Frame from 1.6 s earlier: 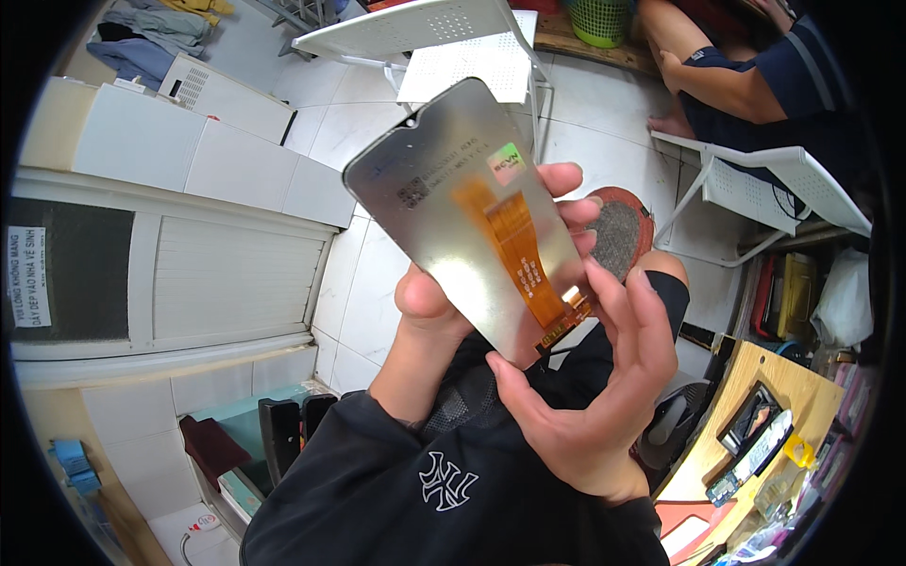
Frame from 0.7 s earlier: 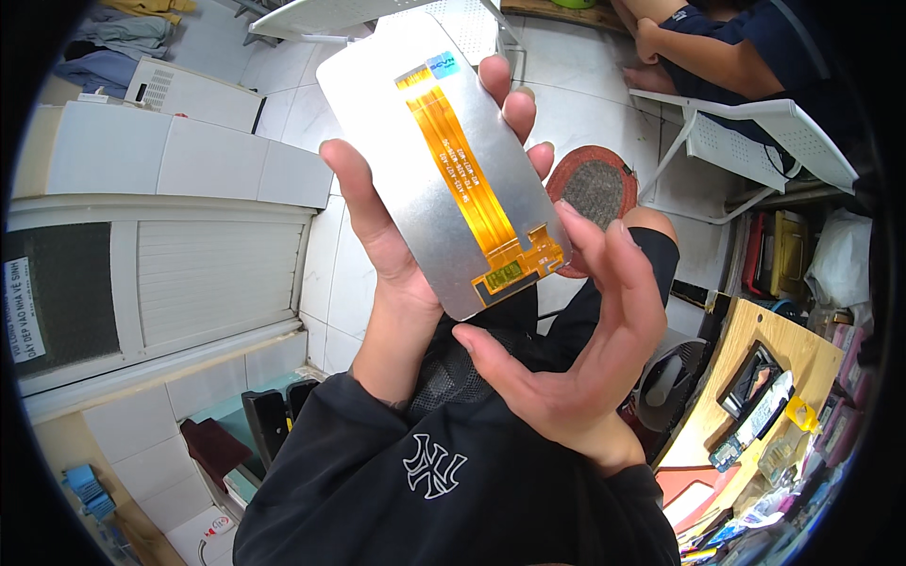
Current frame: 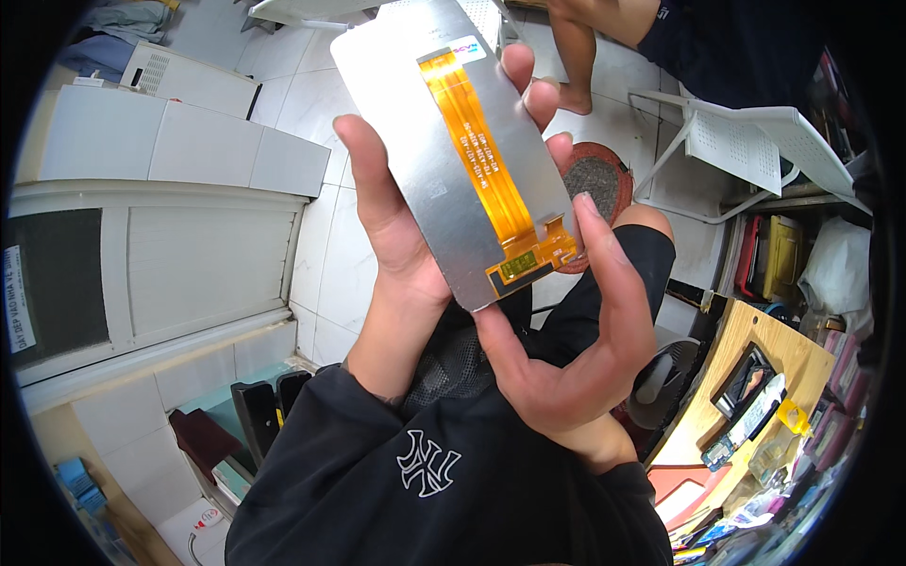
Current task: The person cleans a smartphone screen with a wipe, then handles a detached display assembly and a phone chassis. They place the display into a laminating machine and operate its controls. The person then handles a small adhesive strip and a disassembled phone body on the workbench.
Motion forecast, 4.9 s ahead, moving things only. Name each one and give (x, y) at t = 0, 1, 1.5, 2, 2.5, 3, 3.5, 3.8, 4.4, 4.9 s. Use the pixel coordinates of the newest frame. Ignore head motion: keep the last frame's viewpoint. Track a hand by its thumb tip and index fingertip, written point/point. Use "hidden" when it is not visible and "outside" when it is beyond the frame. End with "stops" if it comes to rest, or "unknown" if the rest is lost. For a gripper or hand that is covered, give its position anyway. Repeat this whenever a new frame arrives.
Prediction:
phone display assembly with orange flex cable: (460, 153) (456, 164) (488, 143) (554, 97) hidden hidden hidden hidden hidden hidden
left hand: (304, 125)/(485, 29) (309, 132)/(495, 52) (355, 110)/(503, 55) (550, 86)/(567, 57) unknown
right hand: (482, 302)/(573, 227) (506, 299)/(533, 249) (512, 320)/(595, 245) (654, 175)/(651, 165) unknown

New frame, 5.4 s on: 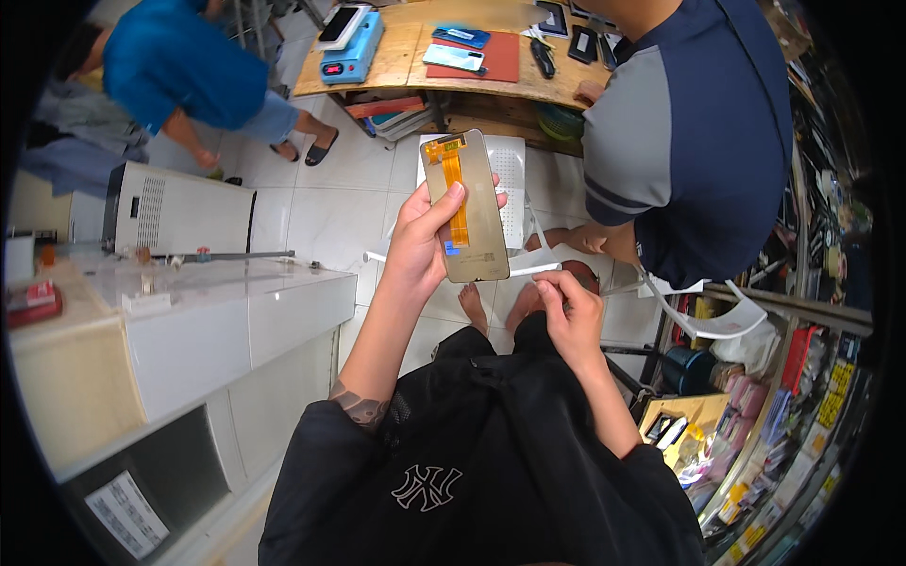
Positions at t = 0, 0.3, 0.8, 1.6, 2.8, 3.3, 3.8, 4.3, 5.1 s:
phone display assembly with orange flex cable: (464, 207) (501, 199) (549, 172) (557, 169) (642, 167) (674, 124) (670, 29) (721, 23) (749, 69)
left hand: (457, 184)/(472, 166) (489, 167)/(511, 159) (532, 141)/(543, 144) (536, 152)/(543, 148) (630, 128)/(633, 138) (662, 91)/(667, 95) (664, 6)/(663, 6) outside outside
right hand: (543, 285)/(540, 277) (557, 213)/(540, 206) (585, 165)/(567, 159) (587, 164)/(574, 159) (672, 148)/(653, 149) (699, 117)/(687, 113) (688, 51)/(676, 49) (732, 44)/(725, 42) (763, 99)/(753, 92)

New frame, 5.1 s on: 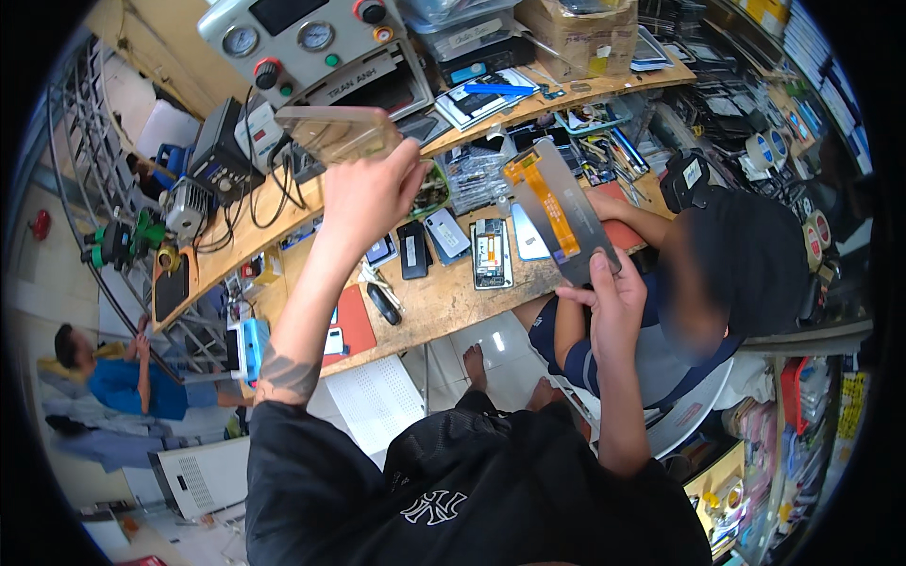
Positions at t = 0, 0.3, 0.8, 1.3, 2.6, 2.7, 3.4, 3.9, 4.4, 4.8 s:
phone display assembly with orange flex cable: (559, 212) (528, 186) (494, 145) (433, 113) (375, 128) (374, 127) (371, 120) (372, 120) (367, 118) (364, 112)
transparent laminating machine door: (340, 136) (289, 191) stops
black and red laminating pad: (382, 96) (382, 96) (381, 105) (380, 116) (387, 133) (385, 133) (374, 128) (374, 130) (366, 128) (362, 120)
left hand: (420, 166)/(404, 166) (361, 264)/(349, 276) (379, 142)/(376, 127) (386, 147)/(382, 134) (375, 149)/(356, 137) (375, 148)/(356, 138) (375, 149)/(356, 138) (377, 148)/(357, 135) (369, 150)/(348, 139) (361, 143)/(341, 135)
right hand: (594, 254)/(581, 240) (569, 231)/(559, 208) (544, 185)/(535, 169) (494, 139)/(487, 117) (414, 164)/(393, 146) (417, 161)/(393, 145) (405, 141)/(385, 130) (395, 135)/(383, 124) (394, 144)/(392, 126) (393, 138)/(405, 132)

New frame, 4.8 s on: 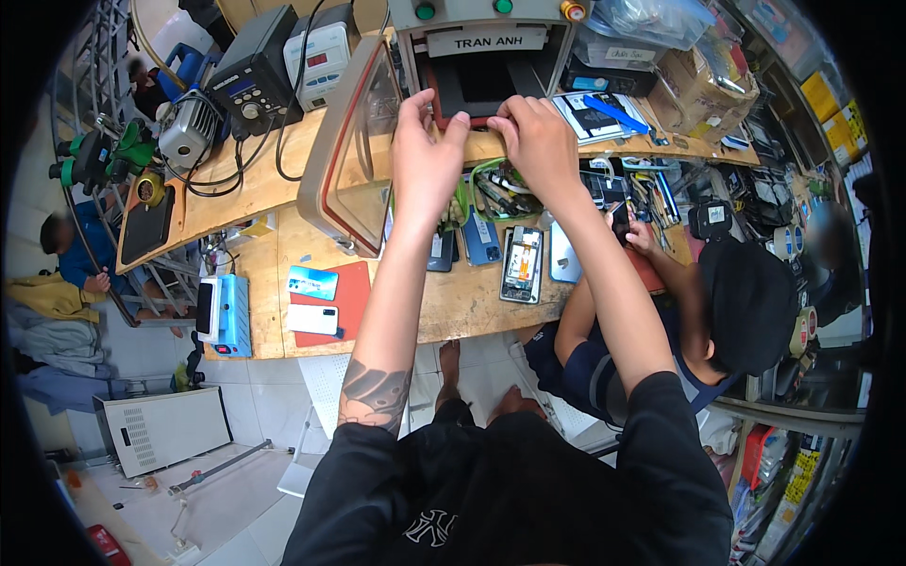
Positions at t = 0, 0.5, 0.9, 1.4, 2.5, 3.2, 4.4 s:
transparent laminating machine door: (351, 144) (351, 144) (487, 95) (486, 74) stops
left hand: (465, 115)/(433, 94) (267, 257)/(283, 216) (528, 155)/(509, 92) (427, 23)/outside outside outside outside
right hand: (494, 121)/(509, 120) (512, 77)/(516, 74) (641, 107)/(641, 99) (502, 122)/(535, 71) (551, 113)/(546, 65) (543, 124)/(540, 80) (547, 132)/(543, 78)

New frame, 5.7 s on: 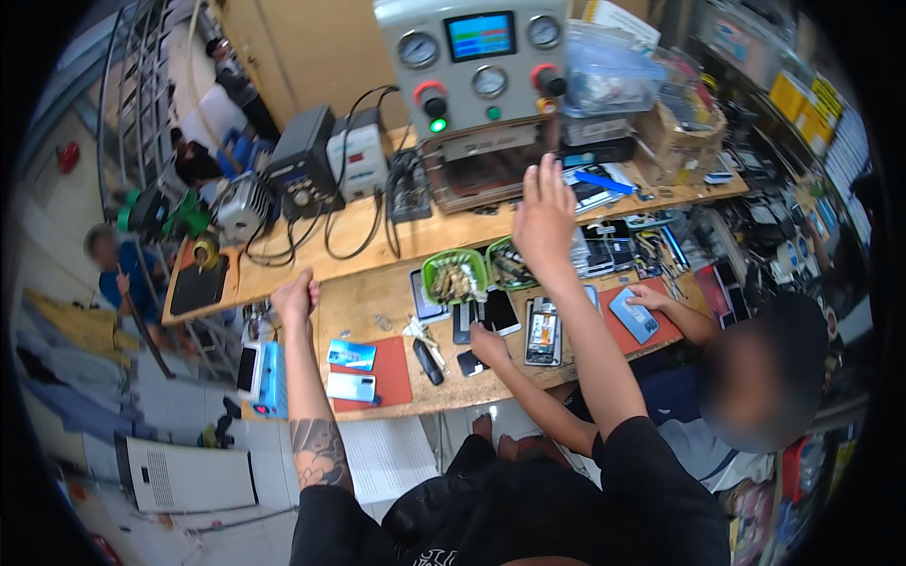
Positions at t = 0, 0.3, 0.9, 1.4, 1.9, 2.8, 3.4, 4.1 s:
left hand: (309, 266)/(311, 283) (291, 241)/(298, 269) (455, 30)/outside (455, 30)/outside (457, 71)/outside (459, 79)/outside (448, 495)/(449, 487) outside
right hand: (522, 205)/(534, 165) (521, 206)/(531, 168) (523, 205)/(528, 170) (526, 208)/(528, 168) (525, 206)/(527, 167) (515, 202)/(523, 165) (513, 348)/(521, 357) (552, 560)/(552, 565)

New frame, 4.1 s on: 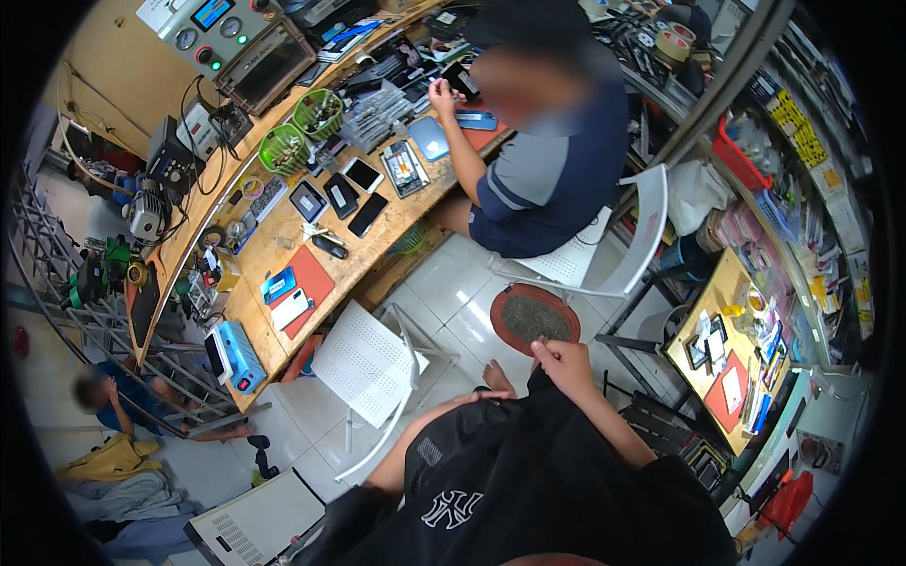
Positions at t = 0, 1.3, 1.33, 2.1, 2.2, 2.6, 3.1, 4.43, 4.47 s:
left hand: (479, 393)/(508, 399) (705, 401)/(704, 411) (705, 400)/(704, 411) (677, 349)/(683, 356) (680, 352)/(684, 357) (591, 389)/(578, 380) (640, 348)/(637, 350) (758, 302)/(755, 287) (760, 299)/(756, 285)
right hand: (534, 350)/(542, 358) (804, 509)/(801, 497) unknown

